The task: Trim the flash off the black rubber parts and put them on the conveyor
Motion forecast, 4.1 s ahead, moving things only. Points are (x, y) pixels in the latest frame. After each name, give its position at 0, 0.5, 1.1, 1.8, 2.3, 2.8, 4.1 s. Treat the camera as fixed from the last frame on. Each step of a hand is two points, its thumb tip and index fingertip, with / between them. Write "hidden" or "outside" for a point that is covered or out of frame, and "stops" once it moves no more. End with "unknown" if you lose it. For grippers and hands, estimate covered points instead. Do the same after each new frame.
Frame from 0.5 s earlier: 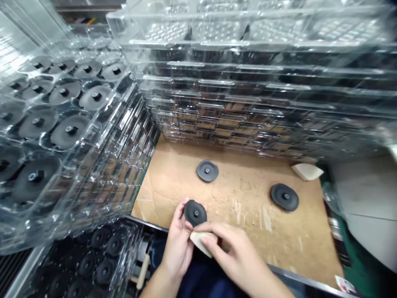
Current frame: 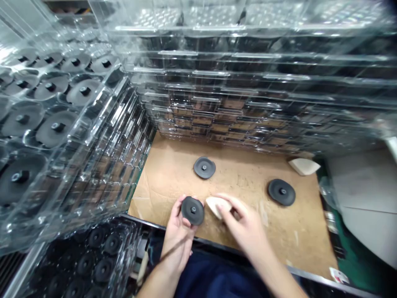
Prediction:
black oval rubber part: (193, 210) (195, 212) (194, 212) (193, 211) (190, 211) (202, 234) (244, 281)
white wedge sponge: (217, 206) (210, 211) (215, 201) (241, 225) (221, 205) (227, 233) (255, 240)
left hand: (188, 217)/(184, 198) (191, 218)/(185, 198) (190, 217)/(184, 197) (188, 215)/(185, 195) (185, 220)/(182, 195) (200, 257)/(189, 209) outside/(217, 233)
right hand: (217, 211)/(209, 205) (207, 218)/(198, 214) (211, 204)/(203, 199) (240, 223)/(231, 213) (222, 213)/(222, 197) (229, 253)/(215, 238) (260, 290)/(250, 269)

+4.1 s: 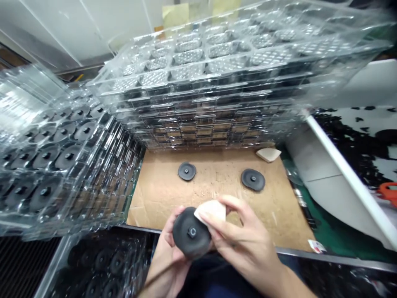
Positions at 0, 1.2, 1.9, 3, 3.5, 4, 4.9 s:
black oval rubber part: (192, 233) (183, 229) (178, 216) (191, 232) (208, 251) (220, 287) (215, 260)
white wedge sponge: (211, 213) (206, 232) (216, 203) (197, 258) (209, 223) (203, 240) (240, 227)
left hand: (181, 253)/(180, 210) (187, 253)/(169, 212) (174, 231)/(166, 202) (191, 241)/(190, 207) (206, 253)/(207, 222) (220, 278)/(240, 270) (222, 277)/(219, 230)
right hand: (216, 248)/(204, 231) (213, 250)/(196, 236) (218, 213)/(211, 212) (201, 246)/(183, 241) (220, 251)/(201, 242) (221, 248)/(201, 250) (234, 232)/(222, 221)

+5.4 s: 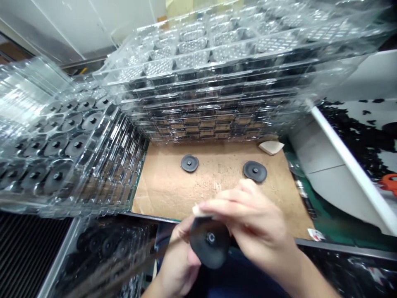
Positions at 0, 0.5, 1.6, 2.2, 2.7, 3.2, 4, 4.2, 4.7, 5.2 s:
black oval rubber part: (208, 238) (201, 239) (207, 227) (204, 237) (208, 259) (205, 225) (203, 223) (206, 242) (202, 234) (198, 230)
white wedge sponge: (201, 210) hidden (222, 220) (226, 215) hidden hidden (221, 232) (199, 224) (227, 206) (176, 238)
right hand: (210, 233)/(186, 232) (205, 217)/(188, 214) (232, 233)/(212, 218) (237, 213)/(225, 206) (213, 229)/(194, 236) unknown

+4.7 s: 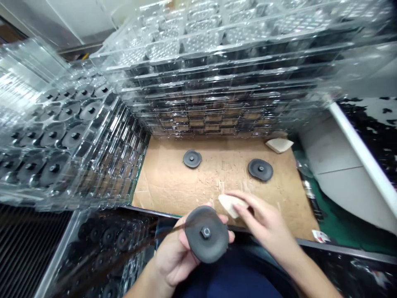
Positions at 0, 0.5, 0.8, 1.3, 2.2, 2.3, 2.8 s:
black oval rubber part: (207, 234) (202, 230) (200, 228) (215, 224) (222, 228) (230, 234) (244, 255)
white wedge sponge: (231, 204) (179, 237) (209, 195) (212, 191) stops
right hand: (233, 210)/(222, 200) (210, 235)/(188, 237) (216, 189)/(206, 187) (231, 211)/(223, 198) (244, 236)/(230, 220) (251, 233)/(236, 216) (261, 273)/(256, 264)

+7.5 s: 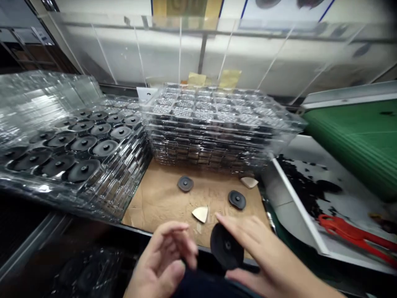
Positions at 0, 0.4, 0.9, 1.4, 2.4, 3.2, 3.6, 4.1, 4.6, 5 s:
white wedge sponge: (200, 214) (200, 214) (197, 214) (184, 220) (193, 214) (187, 207) (212, 234) (223, 215) (218, 205) (217, 225)
black oval rubber part: (226, 246) (188, 226) (177, 210) (177, 212) (178, 211) (195, 211) (207, 222) (221, 234) (217, 230) (214, 226)
left hand: (174, 266)/(177, 232) (183, 229)/(186, 212) (172, 211)/(171, 204) (176, 214)/(172, 205) (176, 212)/(173, 203) (190, 218)/(193, 207) (208, 226)/(205, 206) (213, 233)/(212, 212) unknown
right hand: (229, 266)/(217, 215) (184, 255)/(190, 203) (198, 214)/(195, 211) (187, 212)/(181, 212) (192, 210)/(186, 210) (200, 216)/(191, 202) (215, 230)/(203, 222) (234, 230)/(220, 219) (228, 211)/(215, 209) (220, 223)/(214, 218)

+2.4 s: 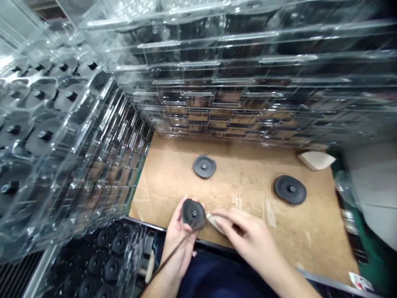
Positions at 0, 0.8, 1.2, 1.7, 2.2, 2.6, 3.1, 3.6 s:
white wedge sponge: (216, 222) (211, 266) outside outside (300, 289) (252, 229) outside outside
black oval rubber part: (194, 214) (222, 241) outside outside outside outside outside outside
left hand: (189, 222)/(185, 198) (217, 271)/(217, 223) outside/(249, 253) unknown
right hand: (215, 217)/(206, 215) outside/(220, 268) outside unknown

